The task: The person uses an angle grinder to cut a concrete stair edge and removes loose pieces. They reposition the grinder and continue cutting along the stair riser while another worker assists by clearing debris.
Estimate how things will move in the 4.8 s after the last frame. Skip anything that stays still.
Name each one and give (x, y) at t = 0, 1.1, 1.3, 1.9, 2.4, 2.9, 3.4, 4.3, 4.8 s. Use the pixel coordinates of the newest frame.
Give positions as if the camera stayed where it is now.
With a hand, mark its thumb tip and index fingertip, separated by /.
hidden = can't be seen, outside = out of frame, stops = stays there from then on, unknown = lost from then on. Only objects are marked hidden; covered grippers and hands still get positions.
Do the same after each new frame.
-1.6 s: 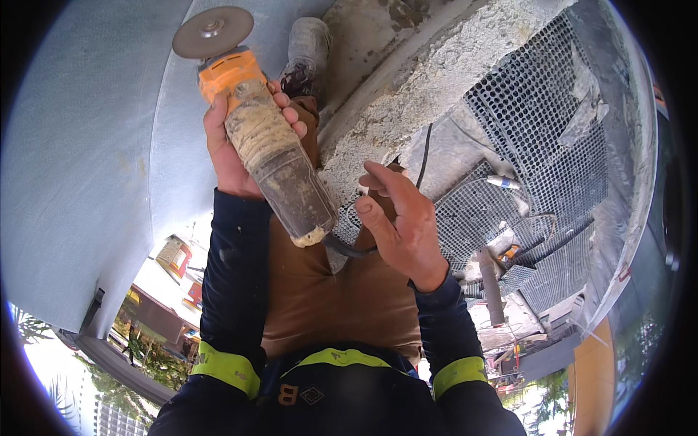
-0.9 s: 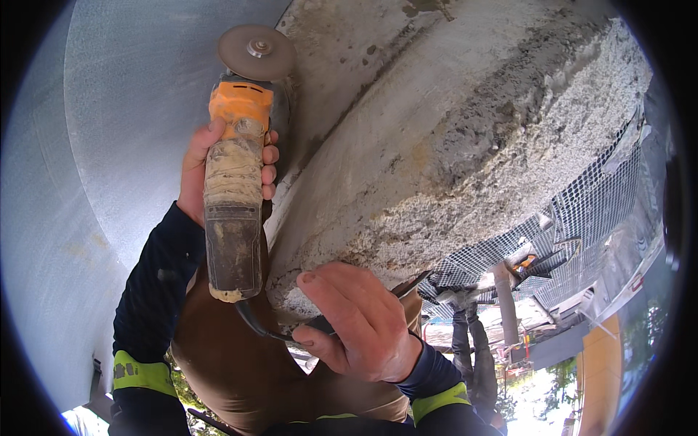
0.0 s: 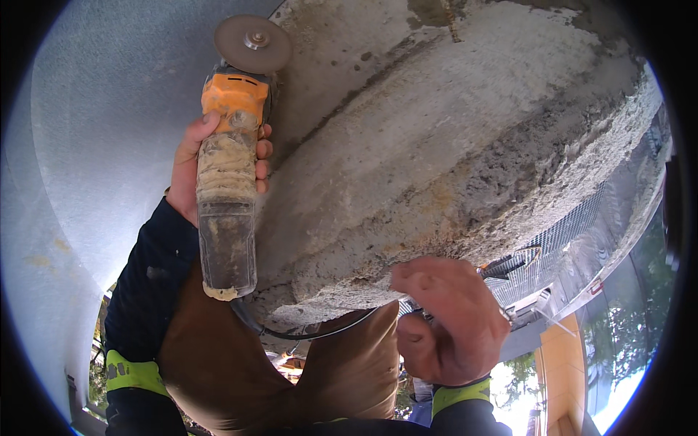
orange corded angle grinder: (229, 161) (229, 131) (228, 142) (233, 152) (237, 146) (242, 154) (256, 155) (249, 168) (253, 174)
left hand: (208, 105)/(267, 128) (227, 98)/(244, 109) (231, 87)/(236, 105) outside outside unknown
right hand: (384, 313)/(405, 280) (189, 251)/(268, 157) (203, 244)/(263, 160) (208, 237)/(252, 164) (211, 234)/(254, 153) (217, 233)/(251, 163) (228, 235)/(257, 174) (240, 240)/(251, 193) (258, 223)/(262, 203)

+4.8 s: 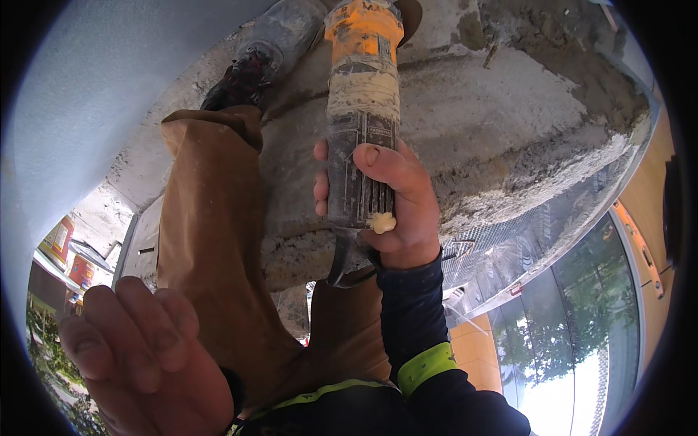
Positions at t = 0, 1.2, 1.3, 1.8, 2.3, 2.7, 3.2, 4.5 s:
orange corded angle grinder: (363, 98) (385, 82) (387, 70) (329, 48) (307, 61) (317, 57) (322, 63) (325, 62)
left hand: (107, 400)/(98, 343) (408, 43)/(392, 57) (398, 20)/(385, 41) outside/(362, 24) outside/(348, 30) outside/(352, 26) outside/(355, 29) outside/(360, 28)
right hand: (369, 145)/(340, 131) (337, 198)/(392, 123) (398, 172)/(414, 118) (431, 40)/(452, 36) (444, 42)/(460, 42) (437, 41)/(456, 39) (437, 45)/(468, 46) (442, 44)/(474, 46)

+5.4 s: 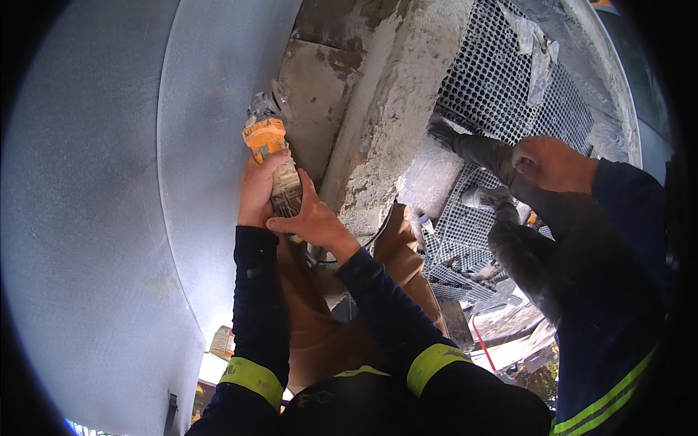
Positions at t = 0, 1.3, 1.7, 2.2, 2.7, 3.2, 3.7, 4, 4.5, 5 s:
orange corded angle grinder: (278, 167) (306, 127) (306, 117) (307, 108) (307, 93) (285, 137) (281, 146) (276, 140) (258, 140) (261, 138)
left hand: (282, 152)/(279, 143) (322, 107)/(302, 105) (322, 103)/(306, 96) (326, 93)/(313, 88) (322, 75)/(315, 76) (291, 115)/(290, 112) (279, 126)/(287, 130) (270, 117)/(283, 121) (249, 119)/(261, 117) (249, 119)/(259, 116)
right hand: (272, 218)/(303, 172) (288, 166)/(307, 135) (282, 145)/(316, 118) (286, 135)/(316, 112) (288, 119)/(318, 96) (277, 183)/(307, 131) (318, 131)/(315, 133) (332, 100)/(343, 92) (336, 88)/(345, 77) (335, 91)/(347, 80)

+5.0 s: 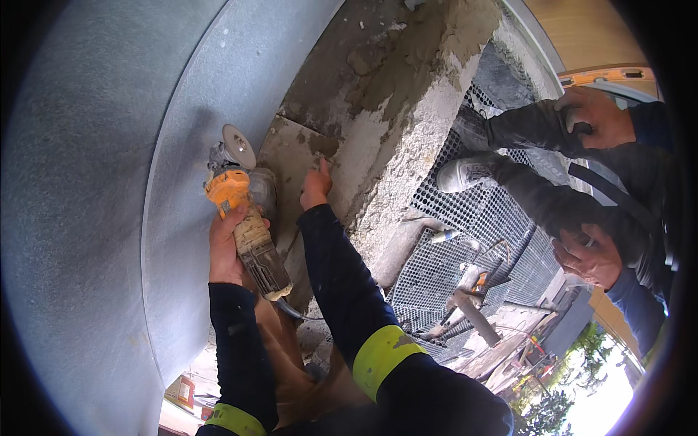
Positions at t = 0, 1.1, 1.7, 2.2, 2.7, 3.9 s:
orange corded angle grinder: (246, 223) (246, 220) (247, 221) (243, 223) (246, 223) (253, 321)
left hand: (240, 206)/(246, 200) (240, 202)/(247, 198) (242, 203)/(248, 198) (238, 206)/(243, 200) (243, 203)/(246, 197) (242, 310)/(247, 299)
right hand: (310, 169)/(321, 158) (313, 170)/(324, 158) (313, 170)/(324, 158) (308, 171)/(320, 159) (295, 213)/(296, 204) (276, 361)/(274, 324)

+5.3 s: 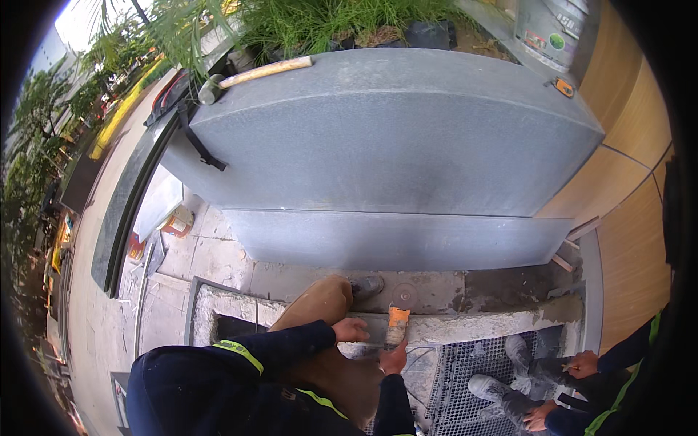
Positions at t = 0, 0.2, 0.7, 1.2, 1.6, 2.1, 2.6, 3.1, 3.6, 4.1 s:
orange corded angle grinder: (396, 330) (403, 329) (405, 333) (400, 333) (395, 333) (397, 328) (400, 322) (397, 331) (400, 337) (380, 330)
left hand: (368, 338)/(367, 327) (358, 335)/(360, 323) (334, 336)/(335, 331) (325, 332)/(328, 327) (322, 332)/(325, 327) (302, 304)/(302, 299) (223, 339)/(223, 334) (298, 301)/(299, 292) (328, 315)/(327, 309) (331, 316)/(330, 316)
right hand: (381, 351)/(406, 339) (387, 350)/(411, 336) (391, 352)/(414, 338) (384, 354)/(408, 344) (379, 352)/(404, 344) (381, 349)/(404, 339) (383, 345)/(406, 335) (385, 353)/(405, 343) (390, 356)/(409, 346) (370, 346)/(388, 338)

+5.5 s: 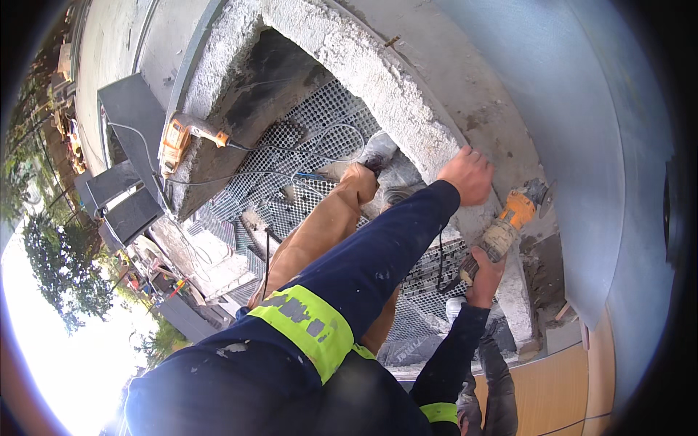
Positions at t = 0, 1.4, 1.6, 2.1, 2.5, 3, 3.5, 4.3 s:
orange corded angle grinder: (503, 231) (512, 156) (499, 142) (523, 180) (508, 107) (442, 35) (440, 53) (498, 106)
left hand: (484, 184)/(481, 172) (527, 155)/(519, 144) (516, 138)/(518, 130) (533, 178)/(545, 178) (497, 137)/(485, 147) (208, 54)/(208, 53) stops
right hand: (476, 249)/(493, 238) (484, 195)/(521, 178) (519, 172)/(533, 170) (549, 158)/(526, 143) (516, 83)/(509, 90) (424, 26)/(436, 25) (418, 48)/(444, 44) (479, 93)/(505, 93)

